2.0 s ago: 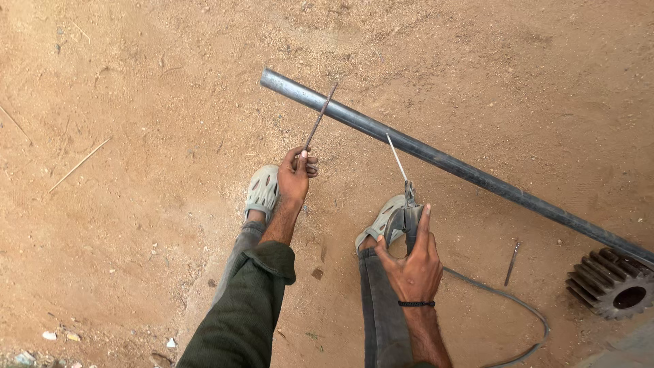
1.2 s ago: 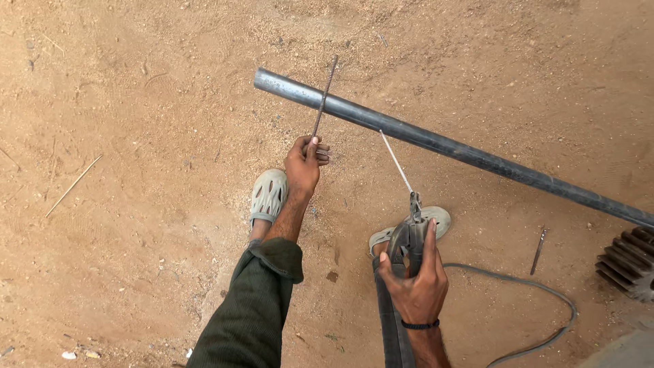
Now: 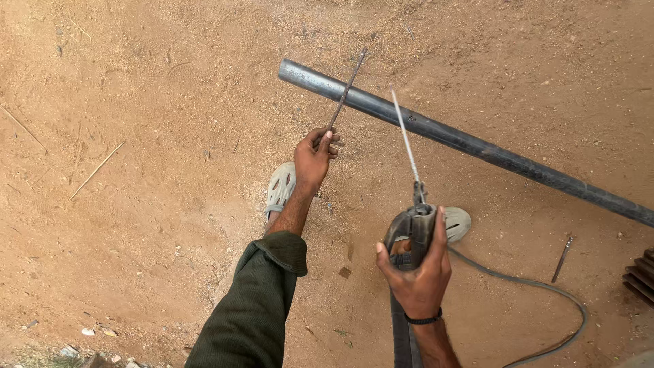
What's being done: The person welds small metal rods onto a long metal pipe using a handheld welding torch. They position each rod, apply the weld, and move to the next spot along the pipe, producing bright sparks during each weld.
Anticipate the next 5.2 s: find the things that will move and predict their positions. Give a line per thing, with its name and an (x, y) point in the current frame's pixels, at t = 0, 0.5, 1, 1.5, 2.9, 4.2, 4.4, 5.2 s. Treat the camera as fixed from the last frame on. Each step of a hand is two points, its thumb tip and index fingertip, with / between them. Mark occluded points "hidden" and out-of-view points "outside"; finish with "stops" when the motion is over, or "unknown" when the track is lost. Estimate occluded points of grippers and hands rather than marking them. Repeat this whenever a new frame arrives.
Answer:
black welding electrode holder: (419, 225) (401, 203) (387, 207) stops
right hand: (378, 246)/(441, 210) (376, 225)/(420, 194) (362, 226)/(407, 195) (373, 227)/(403, 198) (369, 239)/(398, 198) (370, 236)/(398, 196) stops

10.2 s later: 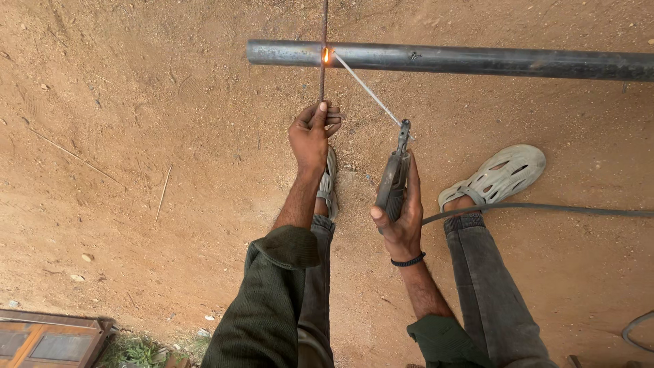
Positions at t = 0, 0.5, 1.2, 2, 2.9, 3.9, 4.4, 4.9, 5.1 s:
black welding electrode holder: (395, 175) (390, 175) (390, 173) (396, 175) (389, 169) (403, 171) (377, 179) (314, 197) (310, 194)
thin metal rod with bent end: (323, 56) (322, 56) (323, 56) (321, 56) (322, 57) (318, 57) (291, 52) stops
left hand: (322, 107)/(329, 104) (323, 105)/(330, 104) (323, 105)/(330, 103) (323, 105)/(329, 102) (324, 106)/(330, 104) (322, 107)/(328, 103) (332, 183)/(329, 176) (338, 282)/(334, 277) (341, 310)/(331, 297)
right hand: (372, 210)/(409, 157) (368, 210)/(405, 156) (370, 208)/(405, 155) (376, 208)/(412, 155) (369, 203)/(404, 149) (378, 201)/(420, 154) (337, 208)/(399, 160) (291, 222)/(323, 188) (292, 215)/(314, 185)

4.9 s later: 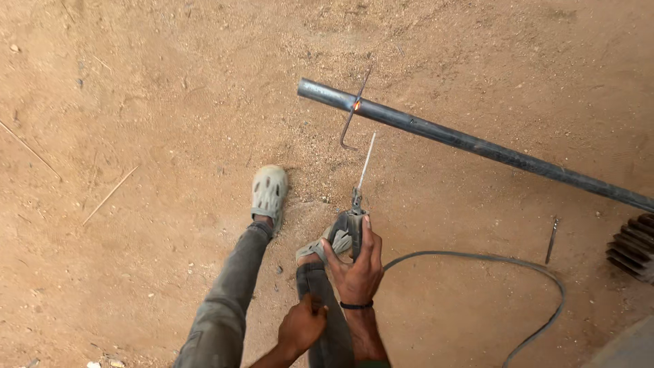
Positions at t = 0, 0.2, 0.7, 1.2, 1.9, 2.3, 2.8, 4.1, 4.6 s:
black welding electrode holder: (353, 225) (346, 222) (339, 201) (340, 194) (341, 193) (334, 189) (340, 191) stops
left hand: (326, 309)/(318, 305) (326, 336)/(315, 324) (317, 359)/(312, 338) (315, 355)/(312, 333) (308, 348)/(307, 328) (309, 346)/(307, 327) stops
right hand: (322, 243)/(367, 218) (320, 238)/(358, 215) (316, 221)/(347, 197) (322, 215)/(343, 187) (319, 212)/(343, 185) (316, 207)/(337, 182) (319, 212)/(341, 184) stops

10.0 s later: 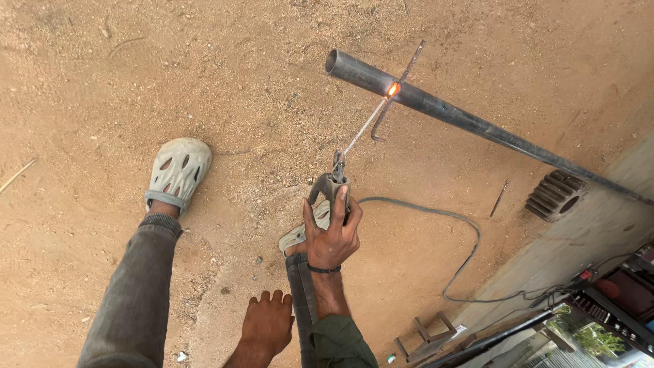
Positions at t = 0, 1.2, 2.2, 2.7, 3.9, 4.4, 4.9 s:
black welding electrode holder: (334, 188) (484, 255) (511, 304) (525, 305) (499, 263) (499, 238) (472, 216)
short straight metal rod: (499, 198) (499, 198) (499, 198) (497, 191) (447, 167) (467, 125) (454, 118)
left hand: (291, 320)/(283, 303) (331, 282)/(321, 274) (462, 183)/(470, 178) (470, 163)/(474, 160) (410, 187)/(402, 186) (423, 128)/(413, 138) (425, 125)/(422, 124)
right hand: (304, 200)/(343, 186) (466, 253)/(492, 251) (498, 300)/(515, 304) (510, 303)/(532, 303) (469, 272)/(511, 257) (464, 257)/(518, 226) (452, 235)/(474, 209)

